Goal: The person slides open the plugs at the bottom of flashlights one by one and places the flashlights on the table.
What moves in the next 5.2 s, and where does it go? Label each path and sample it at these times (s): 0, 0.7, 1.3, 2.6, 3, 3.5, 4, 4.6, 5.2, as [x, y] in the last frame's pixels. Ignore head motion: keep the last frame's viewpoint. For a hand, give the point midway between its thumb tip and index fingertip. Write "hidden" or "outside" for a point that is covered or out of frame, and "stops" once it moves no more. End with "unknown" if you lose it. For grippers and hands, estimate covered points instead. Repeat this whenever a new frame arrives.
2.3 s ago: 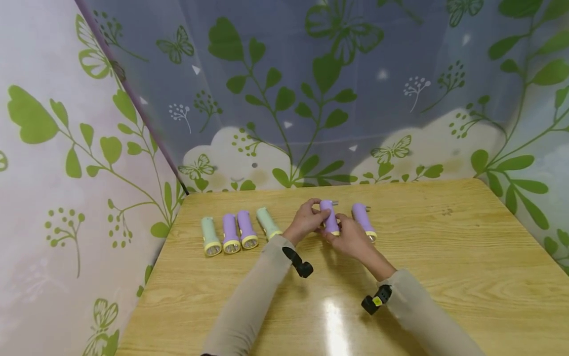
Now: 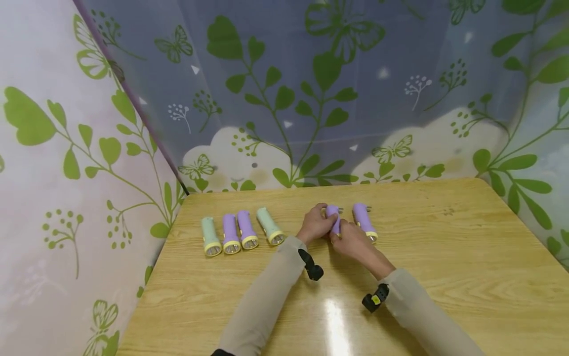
left hand: [330, 208] [327, 206] [310, 196] [254, 220] [248, 229] [244, 232] [247, 231] [252, 229] [255, 226]
right hand: [333, 227] [337, 215] [327, 198] [277, 216] [272, 223] [271, 229] [272, 233] [278, 231] [276, 229]

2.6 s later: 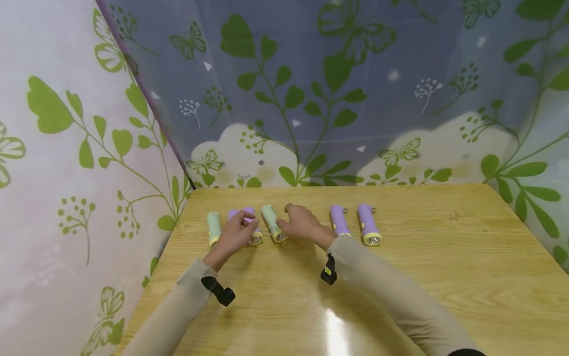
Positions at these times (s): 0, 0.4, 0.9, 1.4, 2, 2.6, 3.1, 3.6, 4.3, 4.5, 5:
mint green flashlight: [273, 222] [272, 221] [272, 221] [274, 222] [278, 223] [279, 222] [285, 215] [289, 206] [294, 200] stops
left hand: [259, 217] [253, 225] [249, 229] [252, 227] [258, 226] [260, 223] [267, 216] [270, 206] [278, 195] [281, 191] [284, 188]
right hand: [282, 214] [277, 220] [275, 227] [276, 230] [283, 229] [281, 226] [288, 218] [292, 208] [297, 205] stops

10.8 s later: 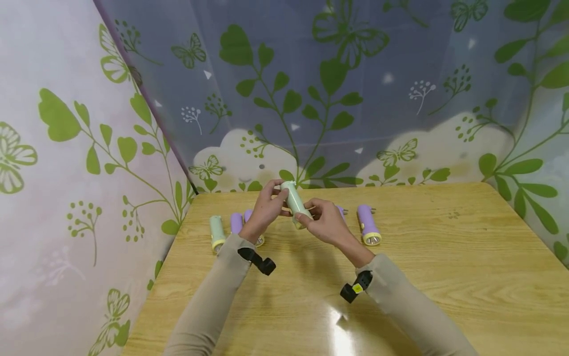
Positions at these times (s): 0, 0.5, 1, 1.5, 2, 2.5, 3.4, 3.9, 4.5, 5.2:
mint green flashlight: [295, 202] [295, 202] [295, 202] [294, 202] [294, 202] [294, 202] [294, 200] [298, 205] [301, 214] [304, 221]
left hand: [288, 184] [287, 184] [287, 184] [287, 183] [288, 184] [288, 183] [286, 181] [291, 188] [296, 198] [299, 205]
right hand: [297, 211] [297, 211] [297, 212] [296, 211] [296, 212] [296, 212] [296, 209] [299, 214] [300, 221] [301, 229]

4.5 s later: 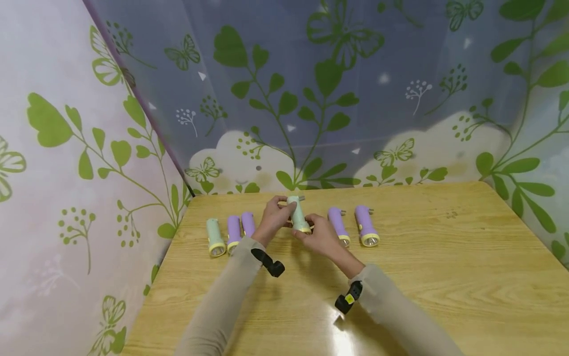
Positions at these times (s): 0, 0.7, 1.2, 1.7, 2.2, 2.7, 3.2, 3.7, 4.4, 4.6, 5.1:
mint green flashlight: [298, 216] [301, 223] [302, 224] [303, 226] [303, 227] [303, 228] [304, 229] stops
left hand: [293, 199] [297, 207] [297, 208] [299, 210] [299, 211] [299, 212] [300, 212] [301, 212] [301, 213] [301, 211] [286, 204]
right hand: [298, 223] [299, 231] [299, 232] [301, 234] [301, 236] [301, 237] [302, 237] [303, 238] [305, 237] [306, 234] [306, 207]

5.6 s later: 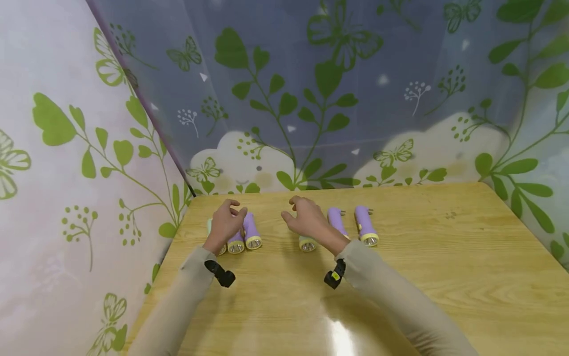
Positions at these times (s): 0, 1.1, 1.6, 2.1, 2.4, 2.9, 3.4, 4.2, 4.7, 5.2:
purple flashlight: [252, 230] [250, 229] [250, 229] [250, 228] [252, 229] [253, 231] [256, 226] [262, 216] [263, 211] [270, 206]
left hand: [247, 206] [210, 235] [207, 242] [210, 244] [210, 242] [209, 240] [213, 230] [233, 215] [244, 206] [256, 198]
right hand: [286, 206] [258, 227] [253, 233] [253, 236] [254, 236] [256, 237] [258, 233] [263, 222] [264, 216] [272, 212]

